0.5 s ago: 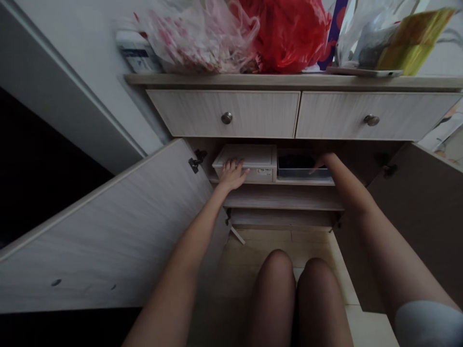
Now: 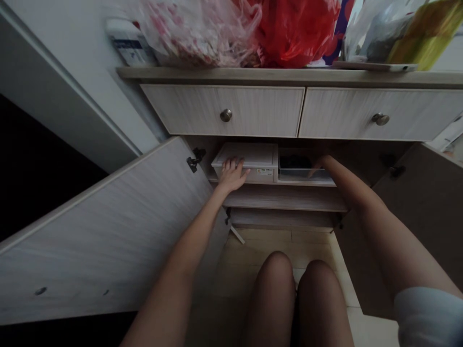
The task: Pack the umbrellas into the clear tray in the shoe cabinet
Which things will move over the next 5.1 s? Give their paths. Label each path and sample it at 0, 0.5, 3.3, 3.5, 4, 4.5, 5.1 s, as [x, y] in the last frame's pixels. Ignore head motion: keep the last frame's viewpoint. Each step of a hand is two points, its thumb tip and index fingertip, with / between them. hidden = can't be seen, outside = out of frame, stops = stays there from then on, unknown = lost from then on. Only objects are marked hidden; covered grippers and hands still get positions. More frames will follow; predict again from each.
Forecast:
white plastic drawer box: [248, 161] [248, 162] [245, 174] [245, 174] [245, 174] hidden hidden
left wooden cabinet door: [119, 241] [119, 241] hidden [161, 239] [221, 218] [241, 197] [240, 192]
right wooden cabinet door: [421, 220] [421, 220] [462, 268] [453, 272] [401, 255] [363, 218] [348, 202]
right hand: [304, 172]/[303, 157] [309, 173]/[305, 159] outside outside [425, 289]/[411, 274] [331, 216]/[329, 215] [309, 185]/[308, 186]

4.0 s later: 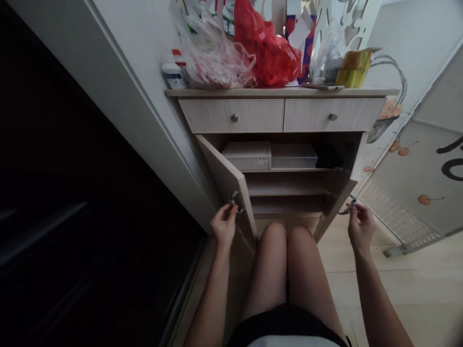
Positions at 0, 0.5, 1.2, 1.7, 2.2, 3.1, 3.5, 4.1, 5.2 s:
left wooden cabinet door: [230, 191] [243, 177] [242, 175] [243, 172] [243, 172] [241, 172] [241, 172] [241, 172] [238, 183]
right wooden cabinet door: [342, 193] [323, 177] [318, 173] [317, 171] [317, 170] [319, 171] [319, 171] [319, 171] [327, 180]
left hand: [235, 206]/[232, 205] [269, 180]/[268, 179] [275, 168]/[274, 168] [276, 164]/[275, 164] [276, 161]/[275, 161] [267, 151]/[267, 161] [255, 157]/[261, 177] [263, 159]/[267, 176] [257, 190]/[257, 191]
right hand: [352, 207]/[351, 207] [304, 179]/[304, 181] [291, 165]/[291, 167] [288, 161]/[288, 161] [287, 157]/[287, 159] [298, 149]/[293, 162] [310, 158]/[302, 176] [301, 157]/[297, 172] [313, 187]/[310, 189]

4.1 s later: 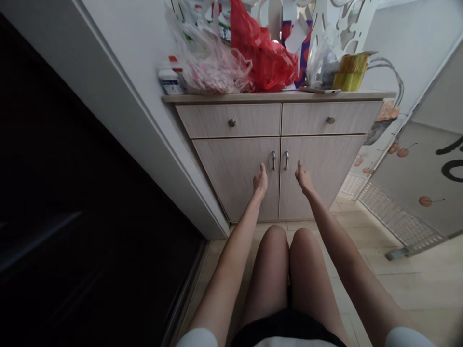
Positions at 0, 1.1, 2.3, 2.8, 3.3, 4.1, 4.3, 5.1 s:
clear plastic tray: hidden [292, 159] [292, 159] [292, 159] [292, 159] [292, 158] [292, 158] [298, 181]
left wooden cabinet door: [239, 177] [237, 188] [185, 211] [171, 213] [166, 207] stops
right wooden cabinet door: [318, 175] [327, 183] [378, 205] [391, 204] [393, 199] stops
left hand: [261, 164]/[265, 181] [255, 196]/[256, 195] [153, 234]/[154, 238] [138, 226]/[132, 240] [188, 207]/[186, 202] [273, 161]/[274, 164] [273, 161]/[274, 164] [269, 189]/[271, 191]
right hand: [300, 161]/[296, 175] [313, 192]/[310, 193] [411, 224]/[410, 226] [433, 220]/[437, 227] unknown

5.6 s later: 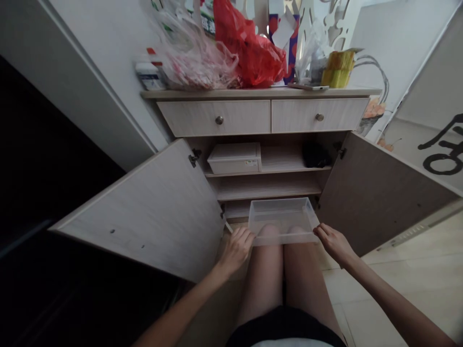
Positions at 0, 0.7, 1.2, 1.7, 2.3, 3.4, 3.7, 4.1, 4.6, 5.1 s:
blue folded umbrella: hidden hidden hidden [308, 155] [292, 198] [279, 212] stops
black plaid folded umbrella: hidden hidden hidden hidden [313, 154] [313, 154] [313, 154] [313, 154] [310, 154] [301, 172]
left hand: [250, 239]/[256, 240] [252, 227]/[255, 221] [249, 227]/[253, 225] [249, 226]/[252, 222] stops
right hand: [319, 232]/[315, 237] [307, 178]/[308, 175] [308, 163]/[310, 161] [307, 162]/[313, 160] [314, 202]/[309, 197] [301, 213]/[297, 207] [299, 208]/[297, 200] [313, 164]/[318, 158] [311, 165]/[321, 162] unknown

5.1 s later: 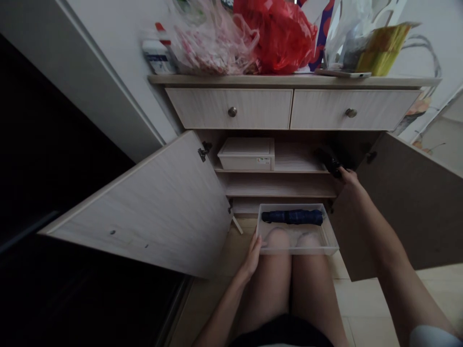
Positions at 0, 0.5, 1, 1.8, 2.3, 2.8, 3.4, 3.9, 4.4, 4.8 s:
black plaid folded umbrella: [323, 174] [305, 212] [298, 232] [296, 234] [296, 229] stops
navy patterned folded umbrella: hidden [342, 154] [342, 154] [342, 154] [342, 154] [341, 154] [340, 155] [331, 166] [306, 226] [298, 238]

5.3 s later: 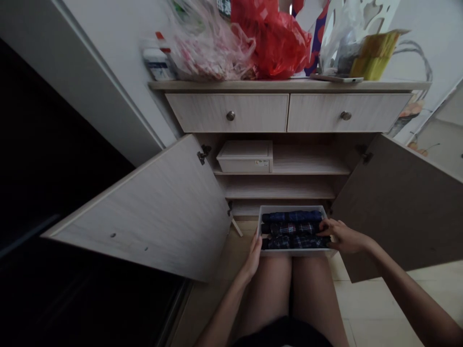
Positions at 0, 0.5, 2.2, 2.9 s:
white plastic drawer box: [245, 156] [245, 156] [247, 161] [232, 177]
left hand: [260, 235]/[260, 225] [260, 235]/[260, 225] [219, 155]/[222, 164] [196, 176]/[201, 179]

